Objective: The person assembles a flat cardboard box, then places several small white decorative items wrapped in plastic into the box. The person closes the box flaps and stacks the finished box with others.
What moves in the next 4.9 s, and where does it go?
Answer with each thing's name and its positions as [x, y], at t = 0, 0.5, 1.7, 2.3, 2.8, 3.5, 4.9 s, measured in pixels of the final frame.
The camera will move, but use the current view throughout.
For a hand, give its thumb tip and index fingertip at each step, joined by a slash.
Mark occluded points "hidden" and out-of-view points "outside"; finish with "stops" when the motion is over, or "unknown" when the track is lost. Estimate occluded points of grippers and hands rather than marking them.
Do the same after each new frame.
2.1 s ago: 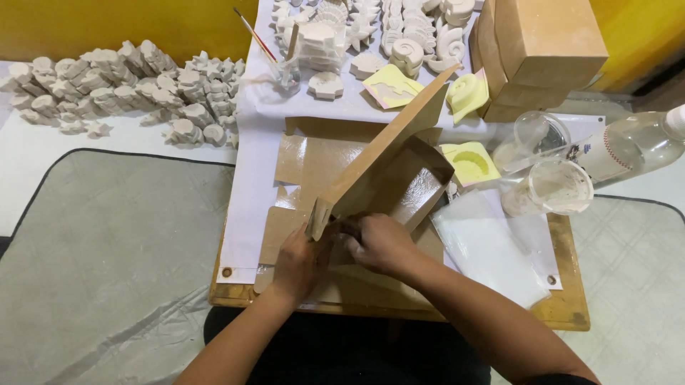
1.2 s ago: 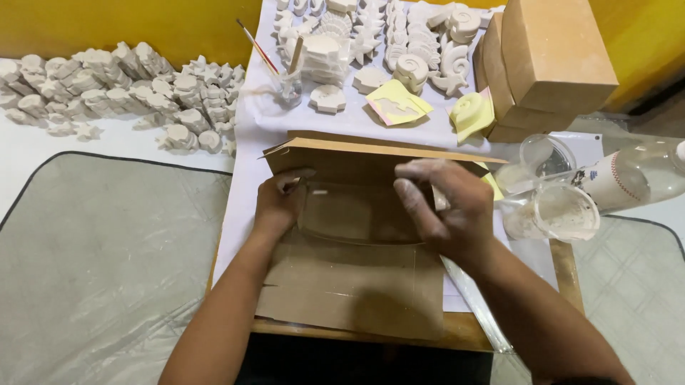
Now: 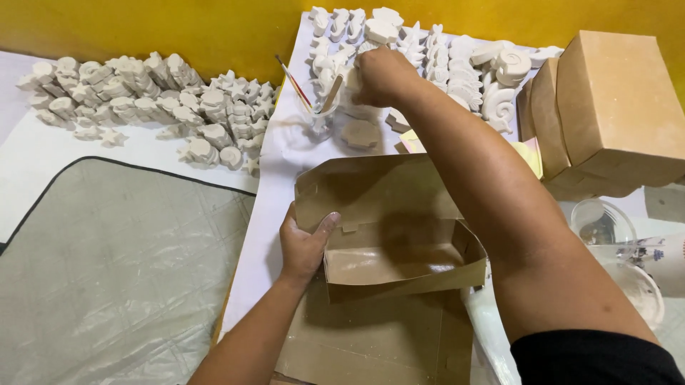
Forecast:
plastic-wrapped white plaster shell: [354, 86] [447, 77] [348, 267] stops
plastic-wrapped white plaster shell: hidden [360, 94] [360, 94] [360, 94] [350, 95] [447, 106] [384, 259]
left hand: [335, 215]/[319, 195] [325, 216]/[324, 226] [320, 228]/[316, 220] [327, 229]/[327, 232] [332, 228]/[322, 216] [330, 228]/[329, 233] [333, 228]/[328, 244]
right hand: [357, 100]/[369, 86] [439, 117]/[451, 95] [363, 271]/[375, 274] [386, 94]/[383, 66] [362, 104]/[367, 94] [438, 137]/[439, 125] [405, 126]/[411, 121]

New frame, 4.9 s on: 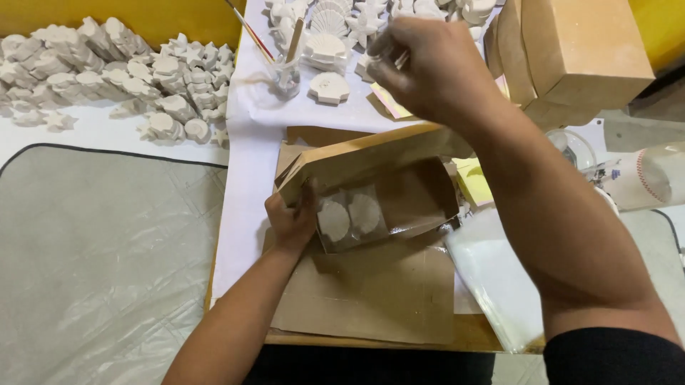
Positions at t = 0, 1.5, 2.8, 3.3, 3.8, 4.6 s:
brown cardboard box with lid: [380, 187] [383, 180] [377, 183] [371, 177] [372, 178] [371, 184]
plastic-wrapped white plaster shell: [325, 47] [399, 11] [392, 205] stops
plastic-wrapped white plaster shell: hidden [323, 51] [323, 51] [318, 57] [325, 59] [413, 169]
left hand: [310, 184]/[307, 201] [308, 176]/[306, 177] [309, 178]/[310, 179] [311, 179]/[313, 190] [314, 179]/[306, 197] [308, 179]/[307, 184]
right hand: [371, 65]/[377, 59] [372, 5]/outside [344, 50]/[350, 30] [314, 71]/[322, 40] [321, 67]/[335, 48] [427, 200]/[411, 157]

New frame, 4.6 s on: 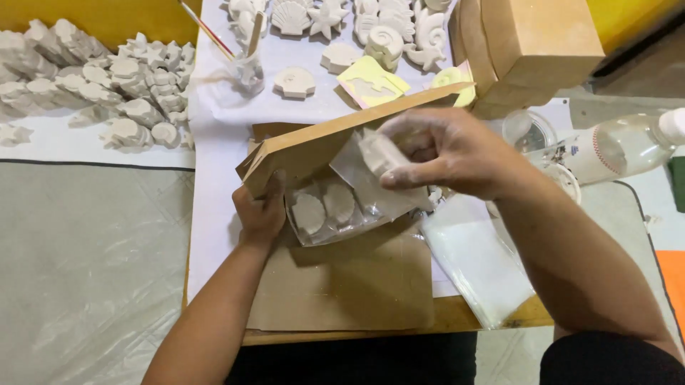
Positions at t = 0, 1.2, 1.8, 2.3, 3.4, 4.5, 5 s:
brown cardboard box with lid: [342, 176] [340, 178] [325, 177] [335, 177] [339, 172] [329, 175] [328, 175]
plastic-wrapped white plaster shell: [377, 158] [389, 191] stops
thin wooden paintbrush: [212, 36] [212, 36] [188, 11] [211, 25] [315, 177] [325, 176] [325, 176]
left hand: [278, 176]/[278, 181] [277, 169]/[277, 188] [276, 168]/[282, 184] [274, 170]/[279, 172] [271, 173]/[275, 191] [274, 170]/[271, 159] [275, 171]/[266, 154]
right hand: [393, 188]/[376, 146] [331, 59]/[365, 94] [188, 29]/[214, 23] outside [350, 169]/[342, 167] [248, 39]/[247, 46] [248, 39]/[244, 47]

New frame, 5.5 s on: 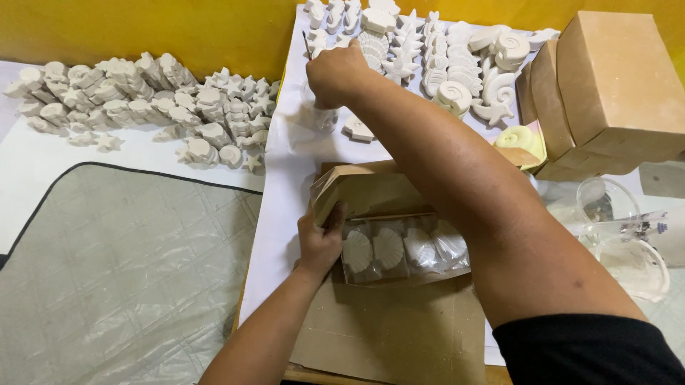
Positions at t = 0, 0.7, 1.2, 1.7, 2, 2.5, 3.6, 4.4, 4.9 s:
brown cardboard box with lid: [394, 217] [393, 216] [401, 216] [404, 213] [406, 217] [408, 214] [444, 227] [428, 225] [409, 215]
small strip of paint pots: hidden [325, 111] [373, 158] [431, 215] [429, 213] [429, 213] [429, 213] hidden hidden
left hand: [345, 206]/[339, 189] [344, 205]/[334, 183] [342, 205]/[340, 191] [337, 203]/[337, 223] [339, 201]/[341, 212] [318, 203]/[332, 198] [428, 236]/[405, 208] [528, 195]/[502, 221] [517, 188]/[495, 208]
right hand: [325, 96]/[328, 89] [338, 81]/[330, 88] [353, 51]/[345, 55] [453, 207]/[452, 211] [464, 219]/[462, 218] [522, 221]/[531, 238] [518, 176]/[541, 145] [522, 195]/[530, 181] [516, 186]/[510, 184]

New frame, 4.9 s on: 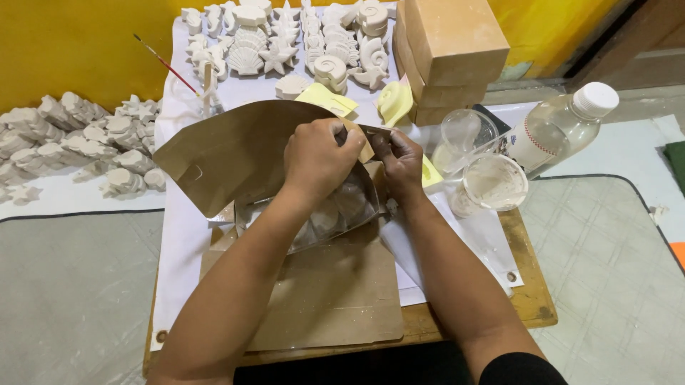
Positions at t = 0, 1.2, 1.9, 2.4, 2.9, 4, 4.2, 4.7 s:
brown cardboard box with lid: [278, 184] [292, 194] [290, 192] [291, 192] [292, 192] [292, 193] [293, 189] [294, 188]
left hand: [355, 133]/[343, 156] [368, 159]/[360, 167] [365, 165]/[365, 165] [371, 153]/[363, 157] [364, 152]/[350, 155] [369, 159]/[366, 171] [368, 148]/[364, 167] [363, 149]/[360, 158]
right hand: [379, 136]/[373, 136] [372, 155]/[372, 150] [370, 156]/[373, 146] [378, 146]/[372, 145] [370, 151]/[369, 145] [367, 154]/[368, 144] [371, 145]/[368, 138] [369, 148]/[372, 143]

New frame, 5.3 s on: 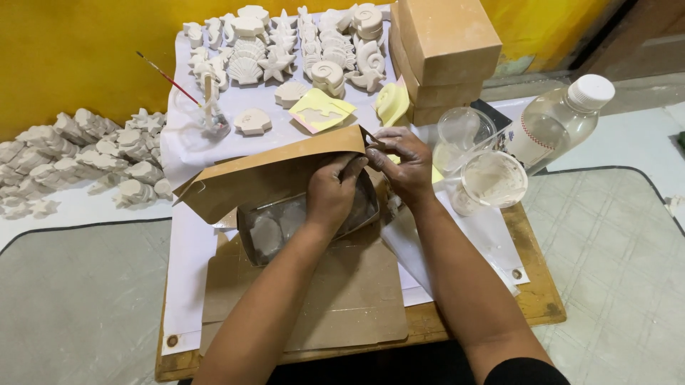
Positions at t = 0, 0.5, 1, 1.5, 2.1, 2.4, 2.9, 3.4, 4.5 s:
left hand: [365, 155]/[366, 154] [364, 162]/[354, 177] [365, 164]/[363, 160] [355, 162]/[364, 158] [356, 165]/[358, 169] [362, 160]/[366, 159] [365, 162]/[357, 160] [369, 159]/[359, 163] [370, 158]/[361, 158]

